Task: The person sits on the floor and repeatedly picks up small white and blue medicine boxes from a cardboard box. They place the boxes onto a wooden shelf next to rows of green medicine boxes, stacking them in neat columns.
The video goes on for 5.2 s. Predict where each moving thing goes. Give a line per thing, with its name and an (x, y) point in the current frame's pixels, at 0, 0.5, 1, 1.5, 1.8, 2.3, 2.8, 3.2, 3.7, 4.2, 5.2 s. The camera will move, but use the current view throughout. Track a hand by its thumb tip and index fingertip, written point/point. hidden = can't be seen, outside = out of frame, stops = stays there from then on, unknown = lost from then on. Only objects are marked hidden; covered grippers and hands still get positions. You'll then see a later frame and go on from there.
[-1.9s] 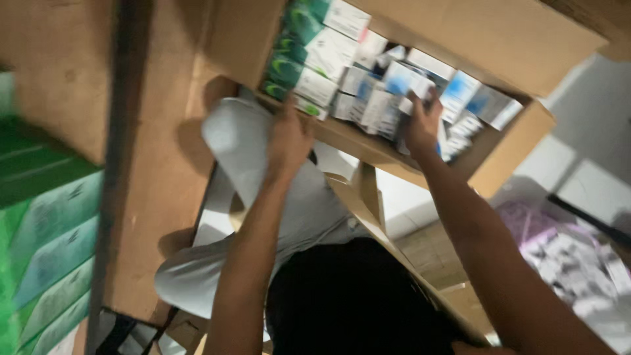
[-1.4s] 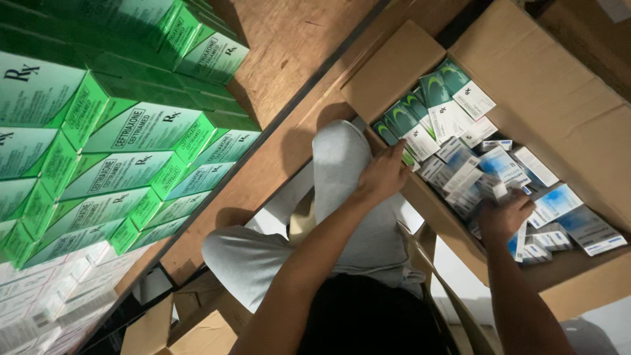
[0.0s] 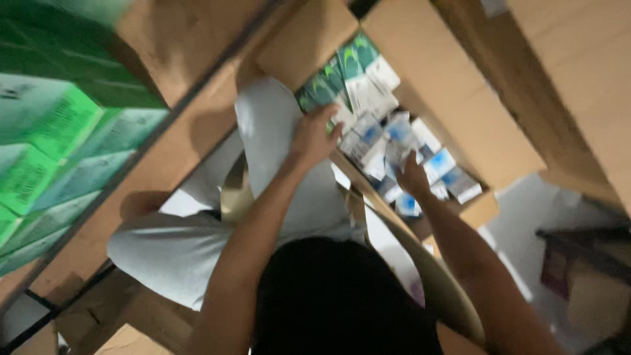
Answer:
white and blue azithromycin box: (402, 153) (397, 122) (361, 123) (312, 134) (315, 140) (306, 117) (287, 132) (306, 139) (275, 116) (254, 130) (301, 147)
white and blue azithromycin box: hidden hidden hidden hidden (361, 149) (386, 119) (373, 200) (345, 193) (321, 161) (305, 155) (329, 143)
white and blue azithromycin box: hidden hidden hidden hidden hidden (364, 115) (345, 177) (395, 204) (374, 124) (380, 141) (354, 174)
left hand: (340, 121)/(336, 105) (348, 123)/(334, 94) (344, 138)/(314, 96) (288, 127)/(305, 117) (293, 130)/(309, 125) (299, 126)/(296, 96) (292, 146)/(275, 93) (323, 192)/(303, 116) (292, 166)/(271, 112) (308, 163)/(247, 115) (322, 205)/(303, 126)
right hand: (393, 163)/(415, 141) (414, 126)/(412, 112) (381, 147)/(396, 113) (360, 155)/(390, 142) (348, 155)/(380, 147) (399, 135)/(405, 93) (398, 203)/(368, 152) (375, 191)/(359, 145) (388, 144)/(398, 105) (415, 125)/(398, 91) (374, 169)/(365, 103)

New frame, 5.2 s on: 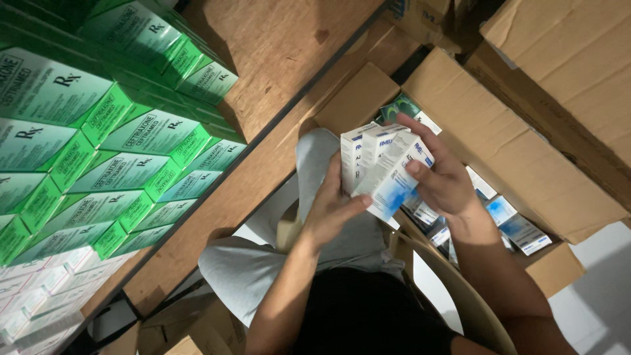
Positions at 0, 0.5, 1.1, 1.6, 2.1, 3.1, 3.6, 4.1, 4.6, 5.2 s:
white and blue azithromycin box: (353, 158) (343, 164) (334, 174) (371, 174) (366, 172) (301, 137) (292, 154) (274, 157) (237, 97) (267, 22)
white and blue azithromycin box: (375, 153) (366, 156) (363, 176) (397, 179) (393, 177) (310, 165) (295, 182) (278, 181) (255, 114) (284, 40)
white and blue azithromycin box: (396, 176) (389, 188) (392, 182) (425, 183) (424, 181) (327, 206) (301, 226) (282, 225) (280, 142) (299, 58)
left hand: (372, 200)/(353, 144) (366, 182)/(347, 152) (367, 193)/(334, 154) (384, 206)/(359, 155) (385, 206)/(360, 158) (324, 239)/(300, 163) (296, 249)/(300, 204) (280, 252)/(293, 182) (304, 172)/(251, 117) (316, 84)/(256, 37)
right hand: (411, 167)/(401, 122) (407, 179)/(415, 115) (413, 174)/(387, 142) (438, 169)/(411, 160) (451, 160)/(404, 126) (390, 200)/(339, 150) (196, 94)/(189, 24) (185, 83)/(168, 25) (220, 43)/(189, 5) (312, 90)/outside

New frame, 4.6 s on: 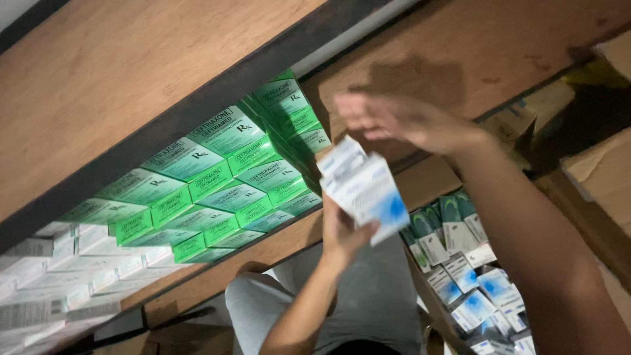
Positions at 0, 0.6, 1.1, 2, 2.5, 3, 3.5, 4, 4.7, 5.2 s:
white and blue azithromycin box: (342, 158) (373, 112) (369, 102) (366, 100) (355, 92) hidden hidden hidden hidden hidden
white and blue azithromycin box: (351, 174) (381, 127) (377, 117) (373, 114) (363, 107) hidden hidden hidden hidden hidden
white and blue azithromycin box: (371, 199) (393, 142) (386, 135) (383, 134) (372, 128) (315, 84) (310, 83) (319, 86) hidden hidden
left hand: (379, 228)/(345, 175) (394, 163)/(357, 119) (381, 157)/(349, 118) (379, 159)/(351, 125) (372, 151)/(343, 119) (372, 150)/(341, 118) (372, 150)/(344, 121) (364, 155)/(344, 130) (425, 243)/(426, 229) (430, 249)/(426, 234)
right hand: (383, 130)/(345, 96) (393, 167)/(394, 101) (386, 158)/(392, 105) (392, 158)/(394, 100) (375, 142)/(370, 77) (316, 92)/(316, 57) (325, 100)/(315, 62) (373, 106)/(368, 65) (458, 292)/(466, 270) (464, 276)/(486, 259)

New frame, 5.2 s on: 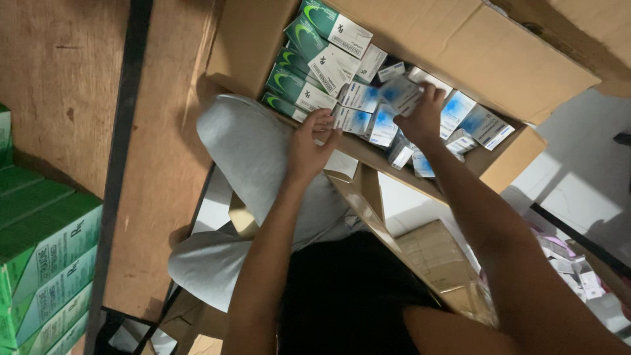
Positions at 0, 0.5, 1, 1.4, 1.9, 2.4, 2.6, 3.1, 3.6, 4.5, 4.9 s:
white and blue azithromycin box: (402, 96) (335, 133) (316, 120) (314, 113) (318, 114) (315, 114) (317, 115) (325, 120) (305, 119) (319, 124) (327, 129)
white and blue azithromycin box: (385, 125) (385, 125) (374, 115) (363, 153) (337, 127) (325, 126) (341, 141) (325, 132) (314, 127) (292, 130) (296, 134)
left hand: (341, 128)/(330, 109) (331, 132)/(327, 116) (314, 127)/(307, 106) (309, 124)/(304, 103) (314, 123)/(310, 104) (316, 127)/(304, 100) (318, 129)/(293, 93) (309, 116)/(314, 97) (318, 134)/(303, 104) (292, 125)/(288, 103) (298, 122)/(290, 103)
right hand: (400, 120)/(419, 86) (372, 137)/(383, 108) (374, 127)/(403, 98) (376, 162)/(371, 145) (357, 135)/(357, 115) (366, 156)/(354, 101) (391, 142)/(368, 113) (361, 110)/(366, 96) (379, 71)/(378, 69) (377, 111)/(365, 95) (375, 107)/(366, 96)

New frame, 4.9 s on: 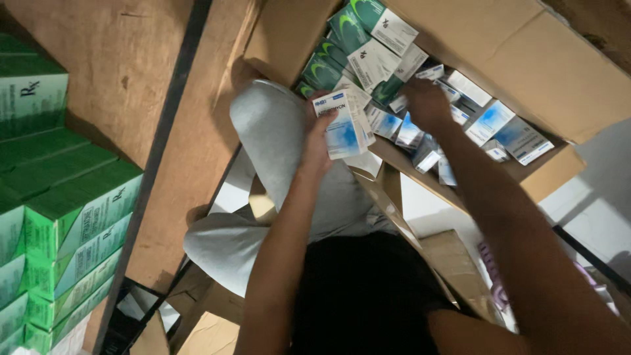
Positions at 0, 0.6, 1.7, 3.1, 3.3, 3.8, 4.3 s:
white and blue azithromycin box: (362, 123) (331, 111) (318, 111) outside outside outside hidden
white and blue azithromycin box: (340, 125) (342, 120) (330, 116) outside outside hidden hidden
white and blue azithromycin box: (400, 102) (356, 130) (341, 126) outside outside hidden hidden
white and blue azithromycin box: hidden hidden (429, 137) (132, 48) (118, 14) outside hidden
left hand: (333, 113)/(326, 92) (341, 115)/(333, 92) (329, 113)/(327, 96) outside outside outside outside
right hand: (411, 105)/(403, 92) (368, 104)/(373, 94) (433, 141)/(443, 121) (133, 69)/outside (141, 53)/outside (99, 34)/outside (82, 5)/outside

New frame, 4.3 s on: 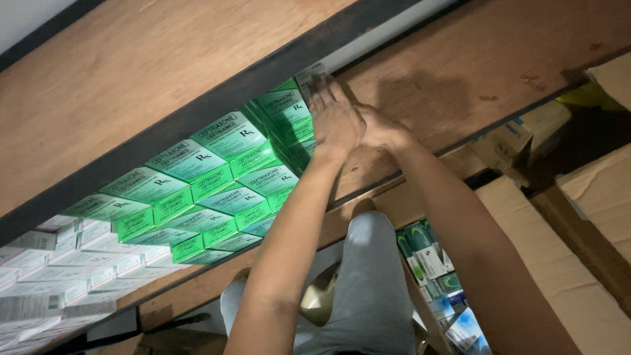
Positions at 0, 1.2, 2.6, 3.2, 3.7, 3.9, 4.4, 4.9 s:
white and blue azithromycin box: hidden (454, 327) (426, 267) (432, 250) (386, 179) (361, 158) (346, 150) (350, 152)
white and blue azithromycin box: hidden (453, 301) (442, 296) (471, 272) (425, 182) (395, 161) (366, 143) (383, 142)
left hand: (353, 107)/(325, 79) (420, 254)/(427, 255) (425, 263)/(418, 253) (434, 257)/(422, 241) (380, 198)/(380, 174) (352, 177)/(357, 154) (340, 147)/(335, 137) (381, 213)/(391, 181)
right hand: (341, 133)/(334, 108) (452, 324)/(453, 308) (444, 301)/(453, 284) (488, 287)/(484, 263) (439, 199)/(449, 174) (408, 171)/(415, 147) (370, 159)/(372, 140) (459, 202)/(465, 188)

